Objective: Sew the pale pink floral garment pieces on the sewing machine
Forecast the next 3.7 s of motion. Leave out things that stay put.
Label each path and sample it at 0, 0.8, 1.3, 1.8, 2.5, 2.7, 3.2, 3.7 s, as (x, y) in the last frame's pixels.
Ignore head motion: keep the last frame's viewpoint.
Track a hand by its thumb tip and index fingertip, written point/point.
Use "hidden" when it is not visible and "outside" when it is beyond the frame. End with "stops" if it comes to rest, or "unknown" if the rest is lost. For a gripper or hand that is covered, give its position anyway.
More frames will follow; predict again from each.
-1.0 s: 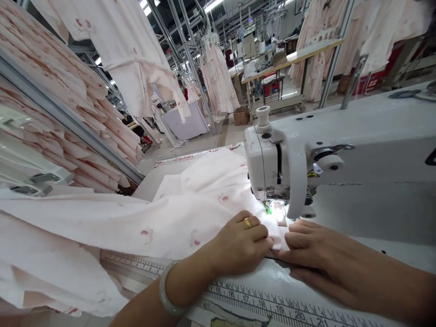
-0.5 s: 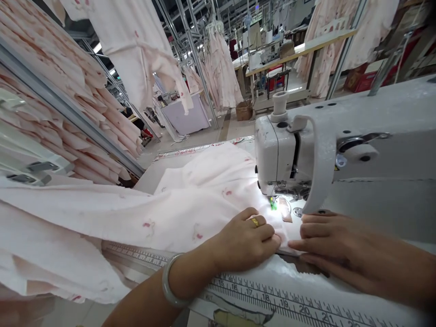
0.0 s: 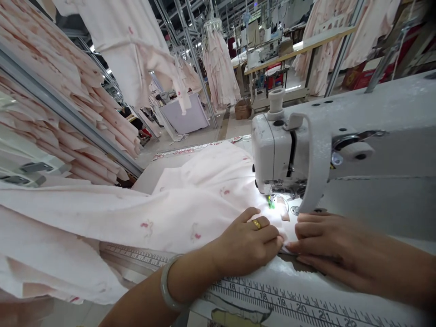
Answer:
left hand: (278, 241)/(277, 239) (271, 239)/(277, 238) (269, 230)/(273, 230) (263, 218)/(275, 217) (267, 216)/(268, 218) (266, 213)/(269, 218) (269, 217)/(269, 220) (266, 218)/(272, 215)
right hand: (293, 257)/(295, 266) (294, 231)/(277, 230) (292, 235)/(271, 226) (291, 230)/(275, 215) (292, 227)/(281, 228) (291, 228)/(275, 224) (289, 232)/(269, 226) (292, 226)/(276, 224)

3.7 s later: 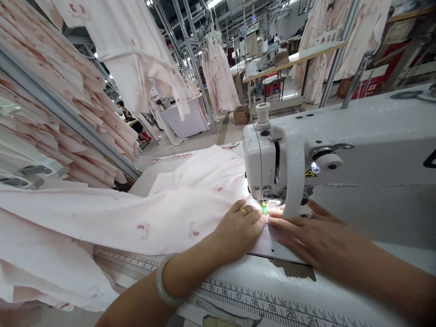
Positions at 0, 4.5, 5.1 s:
long pale pink floral garment piece: (185, 202) (46, 255) (46, 255)

